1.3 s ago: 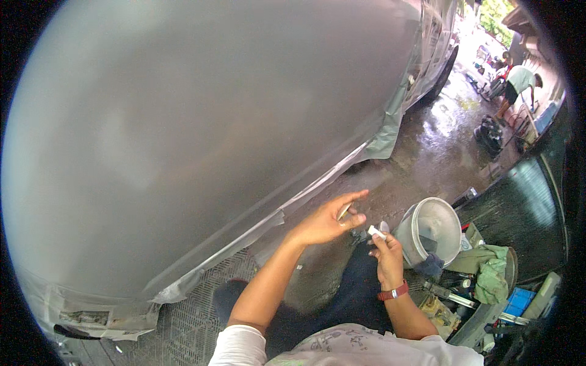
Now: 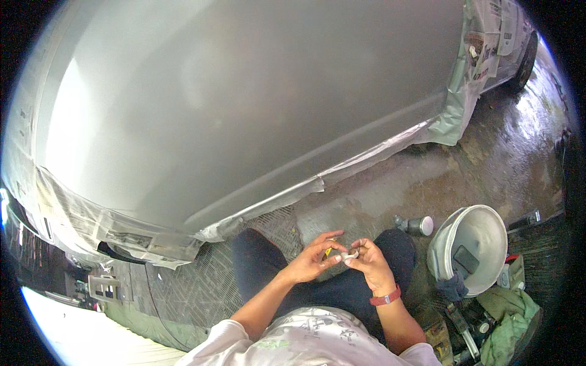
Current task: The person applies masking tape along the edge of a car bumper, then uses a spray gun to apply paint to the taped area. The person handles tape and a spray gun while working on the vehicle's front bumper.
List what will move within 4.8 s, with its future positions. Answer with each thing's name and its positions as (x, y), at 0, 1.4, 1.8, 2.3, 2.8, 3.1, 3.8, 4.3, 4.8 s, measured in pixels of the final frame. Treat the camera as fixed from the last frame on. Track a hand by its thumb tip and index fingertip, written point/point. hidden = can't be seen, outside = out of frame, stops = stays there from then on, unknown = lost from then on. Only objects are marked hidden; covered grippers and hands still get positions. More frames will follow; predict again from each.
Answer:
roll of masking tape: (327, 253) (330, 233) (324, 233) (317, 225) (327, 230) (336, 238) (333, 234) (330, 233) (329, 231)
folded piece of masking tape: (350, 256) (352, 256) (343, 236) (336, 216) (316, 159) (275, 111) (259, 91) (260, 62) (257, 56)
left hand: (341, 258)/(341, 254) (347, 259)/(348, 251) (338, 238)/(341, 233) (329, 221)/(333, 212) (330, 220)/(336, 206) (346, 228)/(352, 215) (345, 227)/(350, 215) (342, 226)/(346, 212) (342, 226)/(346, 212)
right hand: (346, 262)/(352, 245) (356, 247)/(354, 235) (339, 243)/(346, 225) (333, 223)/(340, 212) (317, 168)/(322, 157) (277, 122)/(279, 103) (261, 92)/(261, 84) (263, 64)/(263, 54) (264, 59)/(260, 49)

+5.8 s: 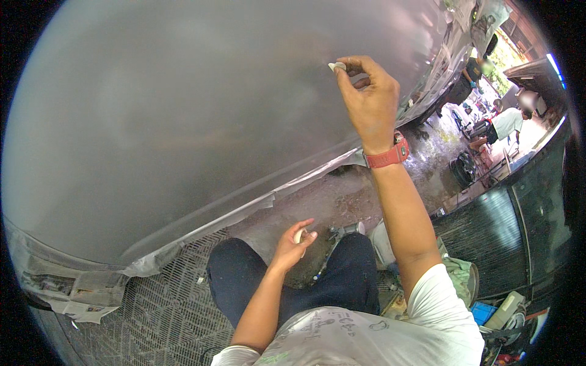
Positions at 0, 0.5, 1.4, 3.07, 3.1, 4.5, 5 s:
folded piece of masking tape: (337, 67) (336, 65) (335, 65) (337, 70) (337, 70) (335, 219) (325, 263)
left hand: (317, 234)/(313, 221) (316, 234)/(313, 220) (315, 235)/(312, 222) (316, 238)/(312, 225) (316, 238)/(313, 225) (306, 244)/(302, 227) (323, 262)/(328, 254)
right hand: (340, 69)/(342, 61) (340, 67)/(342, 60) (340, 70)/(343, 64) (341, 71)/(345, 67) (341, 70)/(345, 67) (331, 224)/(338, 213) (326, 258)/(322, 251)

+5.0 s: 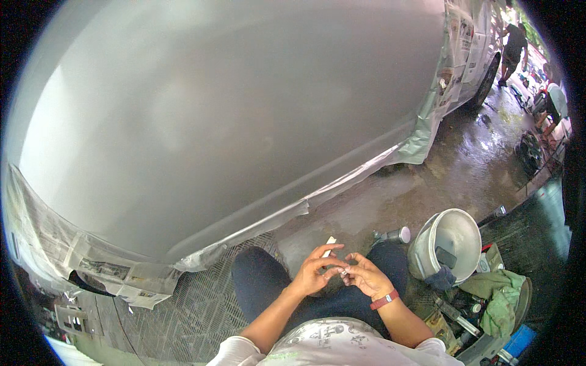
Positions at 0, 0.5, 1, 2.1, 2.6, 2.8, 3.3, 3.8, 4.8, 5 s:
roll of masking tape: (329, 247) (329, 244) (329, 242) (352, 185) (357, 192) stops
folded piece of masking tape: (344, 272) (346, 266) (346, 239) (336, 108) (329, 95) stops
left hand: (340, 271)/(345, 263) (342, 265)/(343, 260) (337, 238)/(339, 235) (339, 156)/(362, 153) (340, 155)/(370, 155) (338, 153)/(370, 154) stops
right hand: (347, 267)/(346, 258) (349, 263)/(341, 257) (338, 247)/(347, 232) (334, 111)/(337, 104) (329, 98)/(332, 90) stops

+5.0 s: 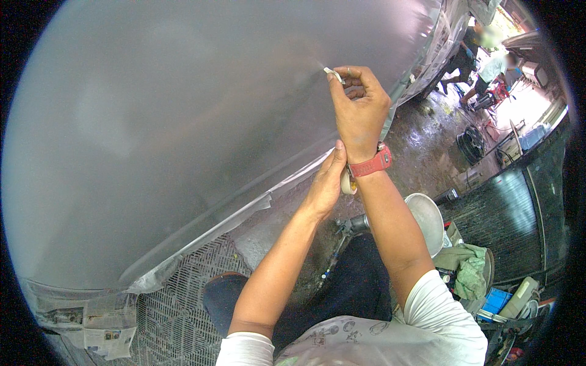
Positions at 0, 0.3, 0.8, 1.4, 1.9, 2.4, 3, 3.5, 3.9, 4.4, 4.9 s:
roll of masking tape: (349, 181) (348, 181) (347, 180) (347, 181) (347, 181) (346, 181) (349, 182) (342, 168) (357, 164) (353, 176) (344, 170)
folded piece of masking tape: (332, 73) (332, 73) (330, 72) (332, 73) (332, 73) (331, 74) (347, 75) (383, 152) (376, 188) (371, 157) (363, 153)
right hand: (334, 76)/(338, 72) (333, 76)/(337, 73) (331, 75)/(335, 71) (334, 75)/(338, 71) (332, 74)/(338, 73) (332, 75)/(337, 73) (345, 76)/(354, 74) (382, 155)/(391, 149) (383, 187)/(377, 187) (373, 173)/(391, 150) (365, 160)/(375, 138)

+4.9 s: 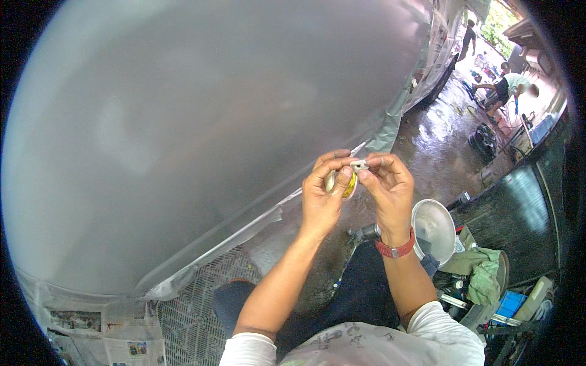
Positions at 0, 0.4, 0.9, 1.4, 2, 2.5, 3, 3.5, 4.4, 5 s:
roll of masking tape: (342, 183) (342, 178) (351, 184) stops
folded piece of masking tape: (359, 166) (354, 149) (342, 66) (334, 62) stops
left hand: (350, 169)/(354, 162) (346, 164)/(345, 142) (373, 179)/(367, 149) (381, 186)/(362, 144) (382, 188)/(361, 142) stops
right hand: (361, 172)/(370, 150) (364, 157)/(367, 147) (346, 74)/(347, 67) (338, 64)/(340, 59) stops

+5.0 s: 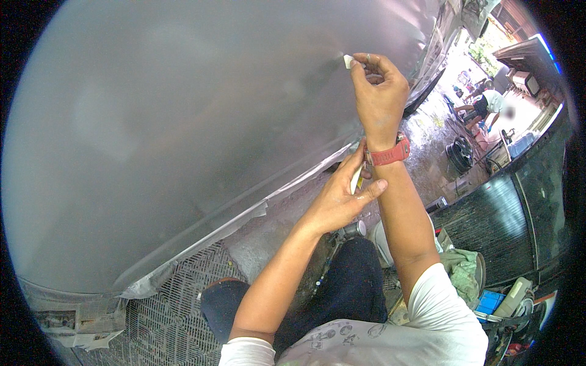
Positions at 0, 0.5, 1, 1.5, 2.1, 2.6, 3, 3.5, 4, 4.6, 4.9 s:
roll of masking tape: (357, 179) (354, 180) (353, 177) (331, 228) (347, 217) (333, 228) (323, 241) (300, 257) (299, 263) (257, 292) (277, 290)
folded piece of masking tape: (349, 61) (357, 66) (374, 217) (351, 246) (364, 221) (358, 213) (359, 208) (356, 225) (373, 190) hidden hidden
left hand: (387, 185)/(365, 140) (382, 186)/(363, 143) (370, 211)/(373, 184) (343, 257)/(351, 244) (358, 226)/(357, 218) (343, 227)/(340, 212) (329, 234)/(326, 221) (292, 243)/(288, 231) (298, 256)/(287, 242) (289, 311)/(294, 305) (307, 313)/(306, 305)
right hand: (356, 62)/(356, 58) (366, 69)/(365, 65) (380, 217)/(373, 211) (350, 250)/(344, 246) (365, 227)/(363, 214) (361, 214)/(355, 205) (365, 216)/(360, 204) (360, 225)/(361, 220) (373, 194)/(375, 189) (341, 252)/(342, 250) (324, 252)/(327, 252)

